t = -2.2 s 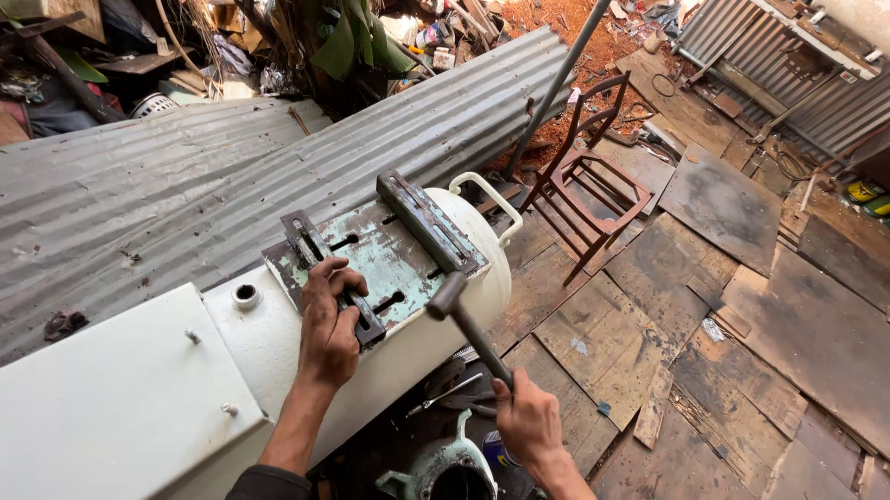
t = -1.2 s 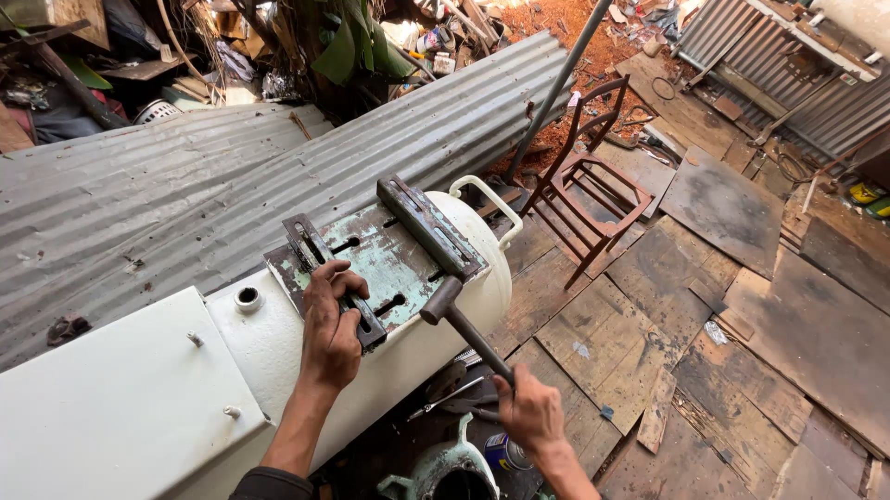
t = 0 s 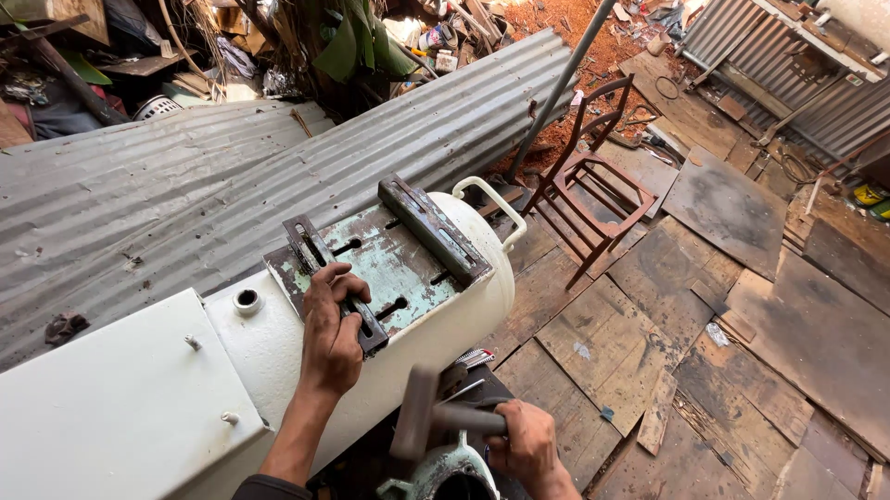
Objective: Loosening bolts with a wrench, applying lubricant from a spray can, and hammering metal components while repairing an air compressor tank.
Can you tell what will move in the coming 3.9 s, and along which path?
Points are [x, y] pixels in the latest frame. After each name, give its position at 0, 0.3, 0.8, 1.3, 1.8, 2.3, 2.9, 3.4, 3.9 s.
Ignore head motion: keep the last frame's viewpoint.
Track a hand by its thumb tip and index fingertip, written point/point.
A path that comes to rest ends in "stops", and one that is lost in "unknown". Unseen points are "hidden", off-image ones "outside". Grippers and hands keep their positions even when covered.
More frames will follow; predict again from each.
metal hammer: [456, 418] [478, 354] [478, 355] [474, 342] [478, 394] [472, 421] [477, 374] [472, 331] [477, 362]
right hand: [490, 416]/[502, 408] [499, 389]/[510, 388] [499, 388]/[508, 386] [499, 386]/[513, 385] [505, 404]/[516, 395] [504, 415]/[509, 407] [500, 402]/[508, 399] [493, 378]/[503, 377] [487, 392]/[497, 386]

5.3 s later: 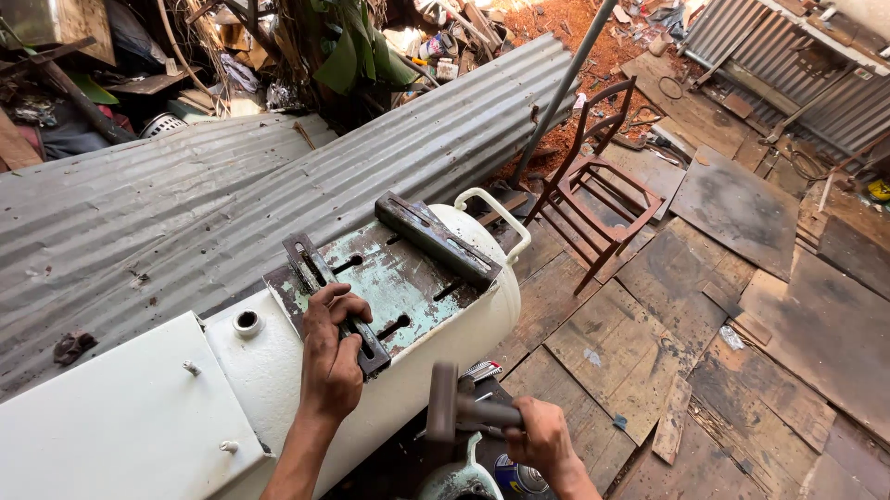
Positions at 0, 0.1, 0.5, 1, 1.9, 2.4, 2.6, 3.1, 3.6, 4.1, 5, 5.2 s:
metal hammer: [476, 412] [476, 439] [510, 371] [490, 396] [520, 333] [487, 345] [508, 438] [523, 425] [537, 405] [554, 408] [539, 367] [528, 327]
left hand: [353, 341]/[347, 289] [353, 341]/[347, 289] [355, 339]/[347, 286] [355, 343]/[345, 287] [366, 338]/[353, 282] [369, 336]/[356, 280] [369, 340]/[355, 279] [371, 336]/[358, 278] stops
right hand: [506, 413]/[514, 402] [509, 428]/[518, 411] [530, 391]/[537, 388] [516, 399]/[521, 391] [526, 366]/[529, 368] [514, 376]/[522, 368] [523, 402]/[527, 389] [538, 395]/[537, 380] [545, 375]/[547, 367] [554, 380]/[551, 368] [551, 358]/[545, 349] [537, 364]/[543, 350]

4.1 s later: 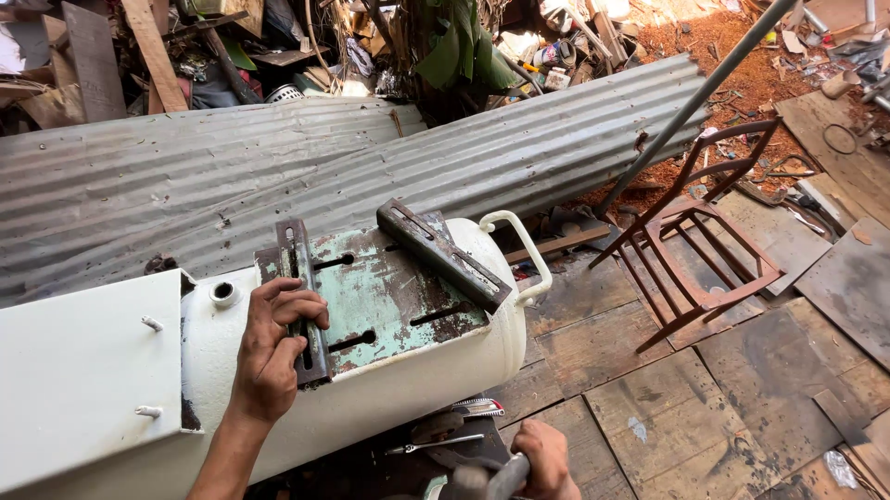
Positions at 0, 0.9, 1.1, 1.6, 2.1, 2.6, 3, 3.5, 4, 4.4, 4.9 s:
metal hammer: [499, 483] [505, 430] [513, 379] [522, 339] [523, 336] [528, 325] [561, 391] [537, 321] [551, 402] [555, 312] [575, 322]
right hand: [509, 451]/[516, 436] [519, 424]/[520, 411] [508, 424]/[523, 410] [527, 394]/[534, 386] [536, 387]/[533, 377] [534, 383]/[539, 377] [544, 397]/[546, 391] [540, 381]/[533, 378] [592, 397]/[608, 380] [606, 323]/[624, 316] [622, 321]/[639, 313]

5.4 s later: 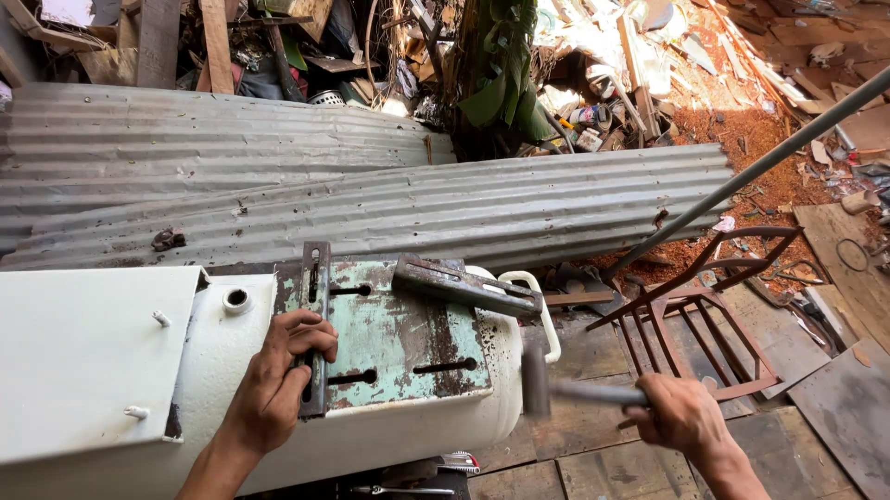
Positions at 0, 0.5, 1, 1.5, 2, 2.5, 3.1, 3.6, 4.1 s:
metal hammer: [578, 390] [577, 410] [593, 421] [585, 402] [548, 365] [501, 356] [494, 309] [481, 315] [506, 345]
dark slotted metal rail: [467, 287] [467, 285] [465, 286] [467, 279] [462, 274] [448, 274] [425, 268] [426, 264] [428, 259]
left hand: [302, 376]/[316, 328] [301, 375]/[314, 327] [298, 378]/[313, 331] [300, 374]/[313, 330] [298, 369]/[313, 327] [284, 364]/[300, 313] [262, 348]/[273, 304] [257, 347]/[270, 306] [256, 346]/[267, 309]
right hand: [626, 405]/[647, 397] [623, 404]/[641, 389] [627, 396]/[641, 378] [615, 385]/[623, 381] [565, 426]/[557, 445] [504, 368]/[473, 373] [462, 315]/[446, 333] [462, 324]/[442, 336] [487, 335]/[465, 344]

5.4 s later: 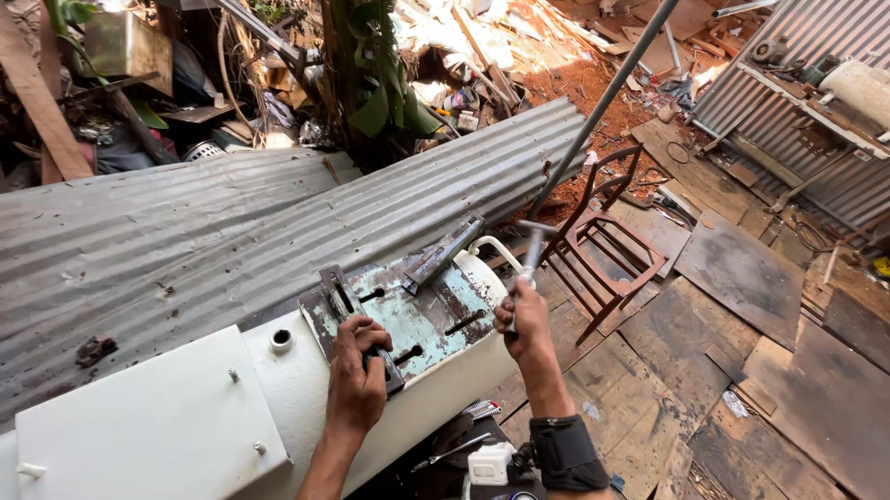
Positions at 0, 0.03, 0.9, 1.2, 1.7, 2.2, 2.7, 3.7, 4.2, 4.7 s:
metal hammer: [530, 261] [540, 260] [532, 253] [505, 238] [492, 226] [484, 226] [497, 234] [477, 235] [484, 244] [493, 238]
dark slotted metal rail: [444, 254] [446, 255] [448, 252] [454, 247] [433, 242] [421, 238] [430, 245] [431, 249] [428, 253] [437, 251]
left hand: [373, 359]/[370, 324] [374, 359]/[371, 325] [374, 355]/[372, 328] [376, 359]/[372, 326] [371, 363]/[369, 330] [362, 358]/[363, 329] [354, 361]/[352, 330] [360, 362]/[355, 330] [356, 367]/[350, 330] [375, 366]/[372, 327]
right hand: [521, 277]/[514, 292] [527, 276]/[519, 290] [533, 262]/[528, 277] [528, 259]/[523, 273] [513, 251]/[502, 267] [501, 245]/[488, 263] [508, 244]/[497, 259] [486, 249]/[480, 263] [495, 253]/[489, 269] [501, 247]/[495, 263]

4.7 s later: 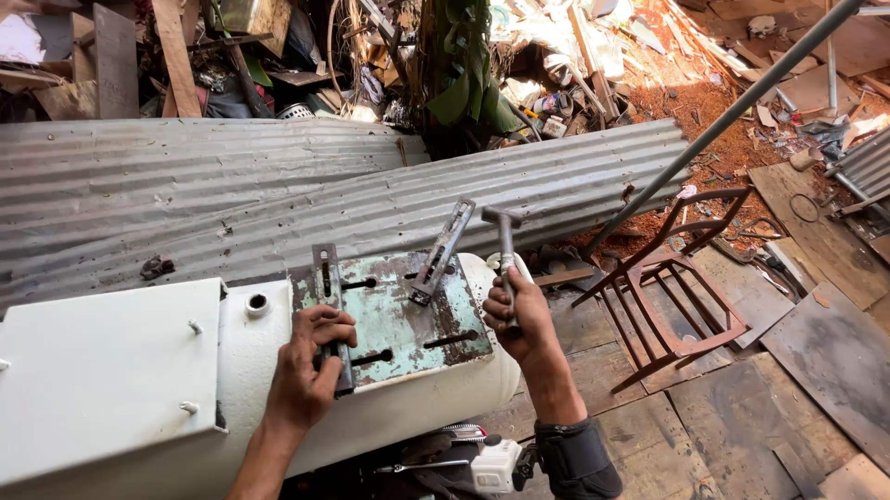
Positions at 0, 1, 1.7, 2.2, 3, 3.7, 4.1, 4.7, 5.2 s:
metal hammer: [506, 251] [487, 243] [541, 237] [538, 234] [501, 225] [475, 207] [481, 189] [448, 189] [435, 201]
dark slotted metal rail: [442, 251] [436, 250] [434, 246] [438, 249] [436, 248] [433, 246] [426, 242] [414, 244] [400, 246]
left hand: [327, 354]/[333, 314] [326, 365]/[332, 322] [328, 361]/[334, 318] [334, 361]/[339, 317] [338, 356]/[344, 316] [337, 356]/[343, 327] [326, 356]/[337, 333] [315, 359]/[316, 318] [310, 362]/[311, 316]
right hand: [512, 264]/[500, 279] [497, 264]/[488, 283] [530, 248]/[519, 260] [527, 242]/[517, 252] [509, 225]/[506, 239] [493, 217]/[496, 234] [483, 196]/[483, 208] [469, 192]/[490, 210] [469, 200]/[469, 221]

